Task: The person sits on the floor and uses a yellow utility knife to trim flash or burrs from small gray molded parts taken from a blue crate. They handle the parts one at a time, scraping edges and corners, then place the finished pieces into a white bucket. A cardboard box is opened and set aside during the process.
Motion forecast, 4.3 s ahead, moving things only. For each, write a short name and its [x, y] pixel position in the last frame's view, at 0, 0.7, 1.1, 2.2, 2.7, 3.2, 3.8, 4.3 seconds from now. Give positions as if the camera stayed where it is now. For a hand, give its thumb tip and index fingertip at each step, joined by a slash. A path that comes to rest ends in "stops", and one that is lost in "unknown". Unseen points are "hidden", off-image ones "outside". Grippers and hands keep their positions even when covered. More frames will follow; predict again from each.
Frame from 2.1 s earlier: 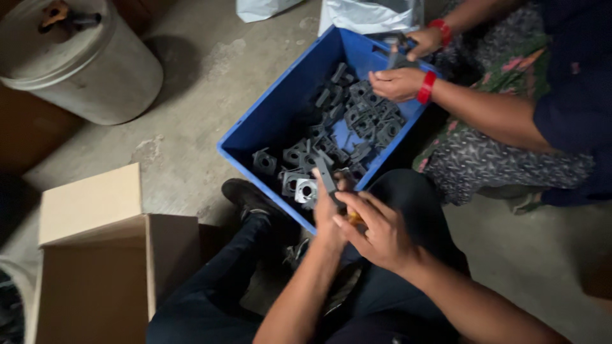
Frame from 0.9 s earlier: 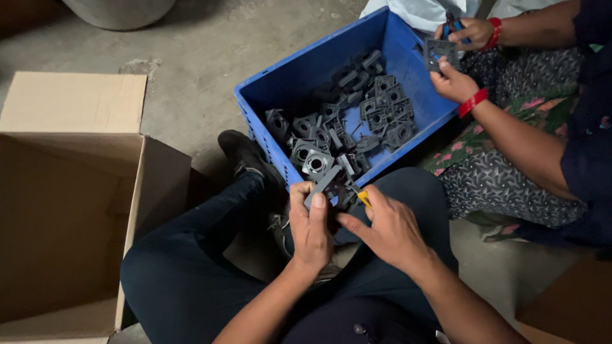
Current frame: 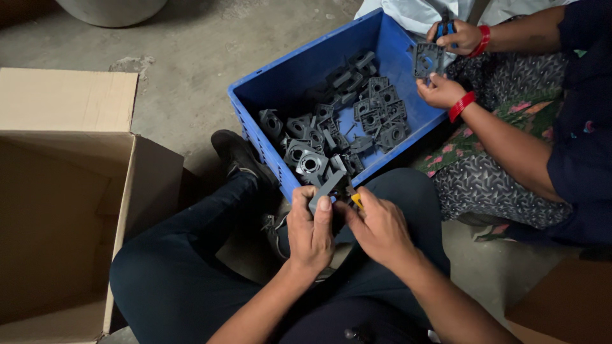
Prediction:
gray square molded part: [327, 189] [318, 186] [317, 183] [317, 183] [315, 192] [308, 185] [323, 192] [322, 187]
yellow utility knife: [356, 199] [341, 196] [337, 194] [339, 190] [414, 120] [420, 104] [357, 182] [355, 200]
left hand: [324, 199]/[321, 194] [317, 189]/[312, 193] [320, 187]/[312, 190] [303, 181]/[306, 190] [288, 175]/[299, 188] [288, 180]/[293, 178] [306, 183]/[312, 182] [304, 178]/[313, 167]
right hand: [340, 205]/[354, 200] [334, 200]/[340, 201] [325, 200]/[337, 204] [329, 191]/[335, 204] [400, 116]/[416, 97] [403, 100]/[436, 77] [348, 181]/[335, 177] [338, 209]/[339, 185]

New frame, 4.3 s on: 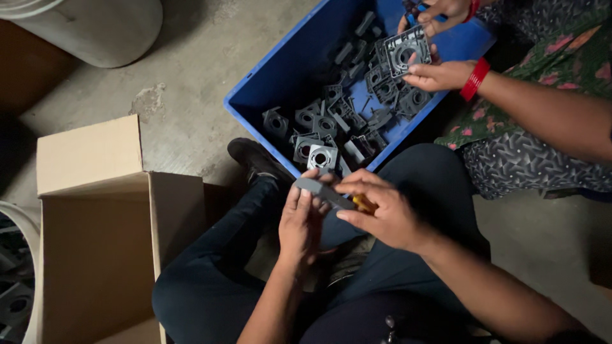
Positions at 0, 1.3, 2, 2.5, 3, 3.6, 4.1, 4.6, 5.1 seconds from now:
gray square molded part: [324, 193] [331, 216] [310, 209] [314, 221] [313, 222] [311, 216] [323, 221] [332, 228] [330, 240]
yellow utility knife: [360, 203] [352, 221] [352, 219] [347, 230] [346, 229] [356, 214] [363, 210] [374, 211] [371, 221]
left hand: [305, 186]/[316, 170] [316, 204]/[328, 183] [279, 200]/[301, 183] [283, 216]/[309, 197] [283, 214]/[304, 197] [276, 212]/[295, 180] [270, 212]/[327, 185] [313, 219]/[340, 201] [303, 237]/[339, 208]
right hand: [342, 215]/[339, 190] [343, 225]/[344, 221] [354, 224]/[351, 217] [323, 261]/[343, 225] [328, 252]/[351, 238] [344, 217]/[345, 218] [350, 215]/[343, 210] [360, 223]/[352, 202] [355, 236]/[344, 212]

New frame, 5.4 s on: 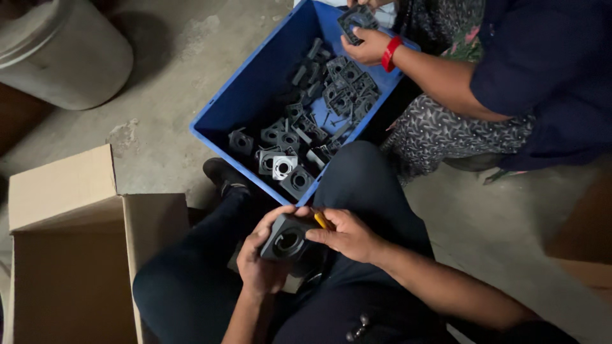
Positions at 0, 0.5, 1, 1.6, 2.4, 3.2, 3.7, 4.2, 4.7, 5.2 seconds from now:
gray square molded part: [288, 239] [297, 240] [277, 238] [269, 241] [280, 229] [265, 238] [282, 254] stops
yellow utility knife: [321, 221] [328, 220] [350, 104] [337, 26] [302, 209] [293, 228] [287, 238] [292, 239] [295, 243] [291, 239]
left hand: [261, 229]/[290, 206] [278, 227]/[302, 207] [259, 225]/[279, 205] [249, 228]/[268, 214] [263, 229]/[275, 200] [232, 224]/[257, 218] [259, 217]/[274, 233] [262, 218]/[276, 235] [259, 219]/[272, 237] [259, 218]/[272, 237]
right hand: [308, 234]/[299, 218] [317, 234]/[310, 226] [340, 120]/[340, 103] [331, 33]/[343, 6] [291, 225]/[282, 210] [280, 254]/[280, 238] [291, 289]/[293, 239] [292, 286]/[303, 239] [293, 279]/[311, 243] [290, 281]/[301, 237]

